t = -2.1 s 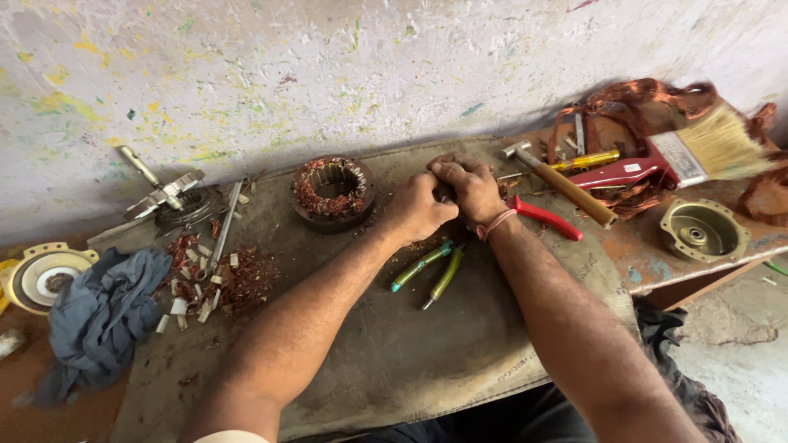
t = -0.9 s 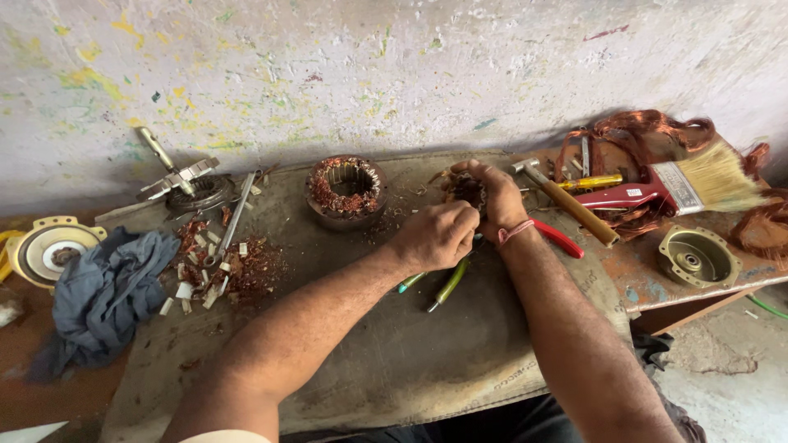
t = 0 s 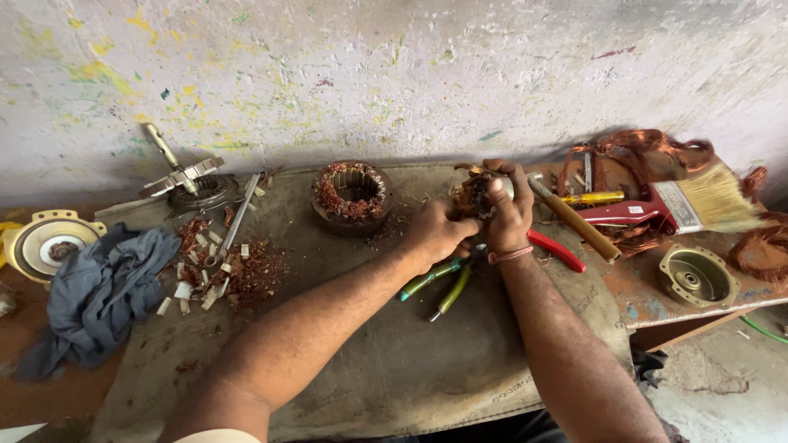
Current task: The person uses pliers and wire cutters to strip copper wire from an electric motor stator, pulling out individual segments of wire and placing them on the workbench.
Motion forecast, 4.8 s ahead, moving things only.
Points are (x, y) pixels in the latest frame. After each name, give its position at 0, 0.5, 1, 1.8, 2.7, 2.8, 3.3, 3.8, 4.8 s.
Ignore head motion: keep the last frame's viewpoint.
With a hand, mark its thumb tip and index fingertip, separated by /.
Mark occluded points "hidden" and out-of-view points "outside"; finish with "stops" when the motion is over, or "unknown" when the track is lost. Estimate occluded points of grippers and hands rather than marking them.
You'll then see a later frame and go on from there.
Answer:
small motor stator with copper windings: (485, 194) (493, 193) (492, 196) (481, 212) (457, 222) (456, 224) (451, 219) stops
red-handled pliers: (536, 240) (536, 240) (536, 240) (536, 240) (516, 250) (520, 248) (525, 246) (503, 237) (515, 221)
left hand: (477, 224)/(473, 224) (473, 226)/(467, 233) (465, 224)/(466, 228) (477, 243)/(495, 188) (463, 250)/(468, 211) (459, 252)/(462, 216) (458, 245)/(462, 203) (458, 248)/(461, 205) (476, 232)/(444, 156)
right hand: (495, 179)/(491, 165) (496, 194)/(490, 163) (506, 188)/(493, 168) (523, 166)/(462, 182) (520, 266)/(531, 241) (528, 264)/(536, 242) (538, 268)/(551, 253) (543, 257)/(528, 242) (541, 236)/(536, 225)

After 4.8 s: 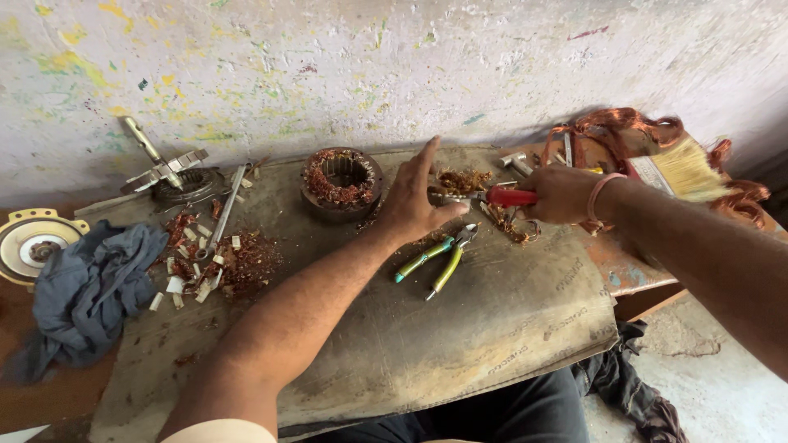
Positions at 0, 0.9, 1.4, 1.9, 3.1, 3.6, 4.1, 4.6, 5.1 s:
small motor stator with copper windings: (443, 197) (446, 194) (445, 197) (443, 194) (440, 187) (444, 184) (432, 184) stops
red-handled pliers: (505, 197) (504, 208) (497, 213) (491, 200) (486, 202) (479, 213) (490, 204) (486, 203) (479, 204)
left hand: (467, 210)/(434, 137) (469, 203)/(447, 176) (465, 203)/(458, 170) (449, 183)/(455, 152) (459, 178)/(443, 155) (456, 173)/(438, 157) (441, 173)/(436, 150) (444, 182)/(438, 149) (450, 175)/(434, 155)
right hand: (528, 212)/(523, 202) (501, 228)/(520, 232) (490, 233)/(512, 236) (501, 227)/(518, 225) (484, 223)/(495, 218) (473, 234)/(486, 224) (507, 234)/(502, 224) (515, 229)/(508, 220) (481, 227)/(491, 225)

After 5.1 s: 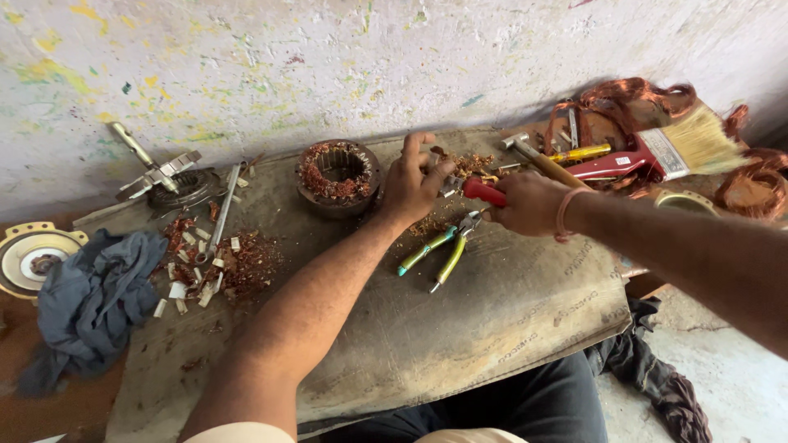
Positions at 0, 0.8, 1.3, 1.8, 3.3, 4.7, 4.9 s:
small motor stator with copper windings: (435, 172) (438, 174) (438, 174) (431, 175) (449, 185) (452, 202) (435, 192)
red-handled pliers: (480, 191) (484, 190) (488, 185) (483, 195) (545, 217) (495, 199) (490, 192)
short copper wire bundle: hidden hidden hidden (457, 147) (487, 217) stops
left hand: (449, 161)/(432, 140) (448, 159)/(435, 142) (450, 167)/(442, 142) (445, 154)/(429, 142) (451, 195)/(458, 143) (463, 202)/(475, 152) (439, 170)/(442, 128)
right hand: (484, 213)/(495, 211) (508, 213)/(505, 204) (506, 207)/(503, 197) (471, 213)/(488, 227) (566, 240)/(575, 237) (514, 215)/(511, 213) (511, 209)/(508, 205)

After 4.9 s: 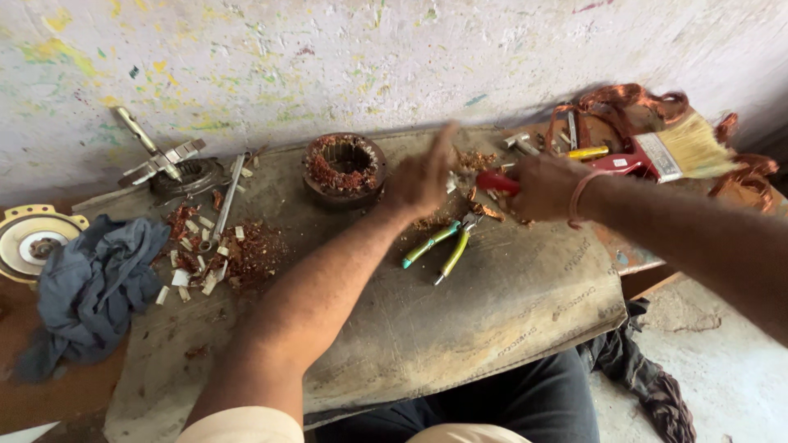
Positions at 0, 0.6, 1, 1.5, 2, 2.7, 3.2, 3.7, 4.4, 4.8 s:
left hand: (446, 161)/(450, 120) (450, 153)/(451, 121) (457, 163)/(465, 133) (462, 165)/(471, 135) (453, 147)/(456, 132) (452, 124)/(450, 144) (451, 120)/(450, 139) (454, 148)/(459, 138) (453, 138)/(452, 155) (461, 119)/(449, 139)
right hand: (517, 200)/(514, 197) (527, 210)/(520, 199) (523, 213)/(519, 205) (527, 210)/(524, 202) (508, 202)/(517, 207) (501, 193)/(518, 189) (503, 198)/(514, 193) (535, 212)/(522, 206) (505, 207)/(515, 199) (513, 183)/(531, 171)

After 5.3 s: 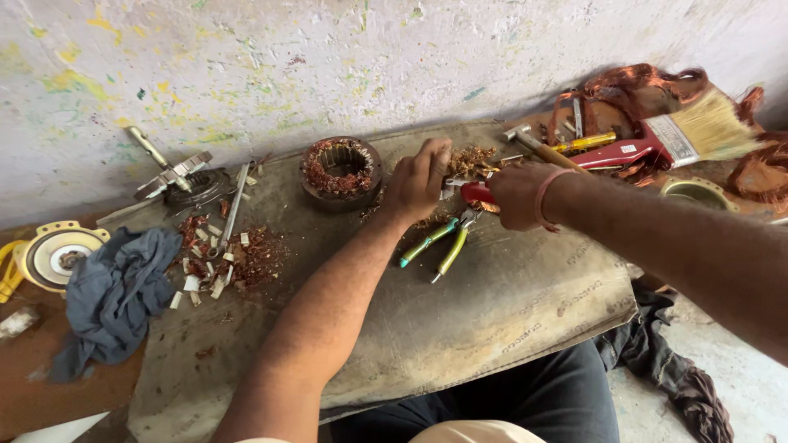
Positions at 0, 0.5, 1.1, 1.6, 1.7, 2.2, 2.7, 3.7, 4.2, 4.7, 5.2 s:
small motor stator with copper windings: (438, 185) (428, 161) (433, 181) (437, 201) (437, 201) (437, 201) (437, 201) (445, 195) (445, 197) (440, 201) (434, 196)
red-handled pliers: (478, 193) (466, 162) (514, 189) (523, 198) stops
left hand: (442, 152)/(449, 142) (425, 125)/(428, 130) (453, 151)/(448, 130) (487, 200)/(453, 148) (489, 201)/(460, 151) (491, 195)/(460, 156) (453, 193)/(457, 151) (443, 224)/(445, 182) (450, 227)/(437, 186) (430, 178)/(429, 171) (446, 222)/(425, 177)
right hand: (510, 212)/(505, 206) (481, 167)/(491, 148) (510, 220)/(532, 187) (468, 204)/(473, 169) (467, 201)/(475, 170) (475, 192)/(469, 177) (475, 184)/(474, 174) (467, 182)/(472, 183) (467, 183)/(472, 181) (469, 180)/(477, 176) (434, 197)/(441, 186)

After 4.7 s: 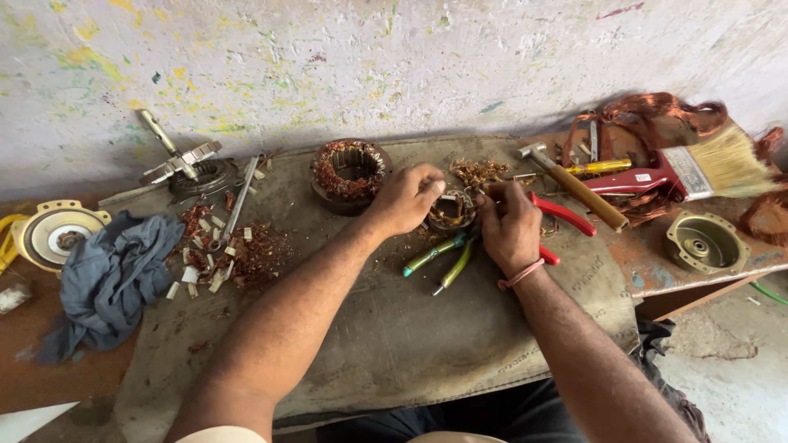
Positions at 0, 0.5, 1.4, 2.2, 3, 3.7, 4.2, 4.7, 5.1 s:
small motor stator with copper windings: (451, 212) (445, 206) (447, 206) (450, 206) (455, 206) (457, 209) (453, 204) (449, 196) (440, 197)
red-handled pliers: (537, 217) (537, 217) (537, 217) (537, 217) (537, 217) (523, 208) (517, 211) (510, 210) (561, 182)
left hand: (443, 187)/(442, 180) (454, 234)/(437, 186) (459, 239)/(447, 183) (458, 238)/(443, 184) (448, 209)/(443, 203) (461, 197)/(455, 183) (438, 232)/(434, 227) (440, 200)/(439, 191) (447, 190)/(457, 165)
right hand: (483, 194)/(491, 191) (445, 208)/(454, 197) (451, 181)/(464, 197) (496, 119)/(492, 142) (454, 229)/(469, 170) (505, 207)/(535, 184) (516, 229)/(534, 218) (515, 230)/(528, 212) (546, 201)/(548, 184)

